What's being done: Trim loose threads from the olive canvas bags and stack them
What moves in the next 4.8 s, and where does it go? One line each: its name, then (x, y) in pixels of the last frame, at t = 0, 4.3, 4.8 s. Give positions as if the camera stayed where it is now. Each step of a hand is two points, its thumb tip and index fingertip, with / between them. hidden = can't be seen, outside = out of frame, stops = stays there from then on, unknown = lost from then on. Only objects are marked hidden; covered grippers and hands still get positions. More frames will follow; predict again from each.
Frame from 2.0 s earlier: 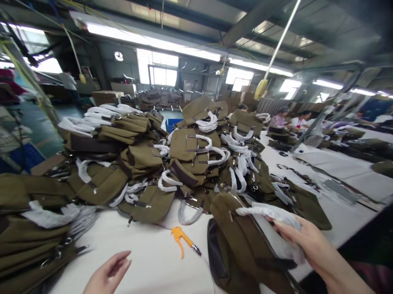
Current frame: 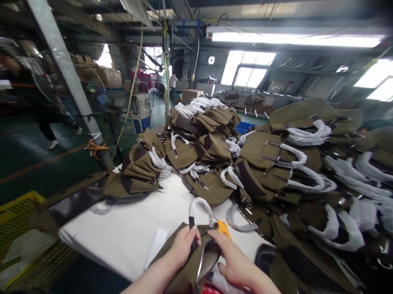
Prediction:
olive canvas bag with wrapped handles: (187, 260) (149, 225) (149, 225)
olive canvas bag with wrapped handles: hidden (216, 218) (207, 239)
left hand: (196, 223)/(198, 238) (166, 228)/(165, 213) (179, 252)/(187, 239)

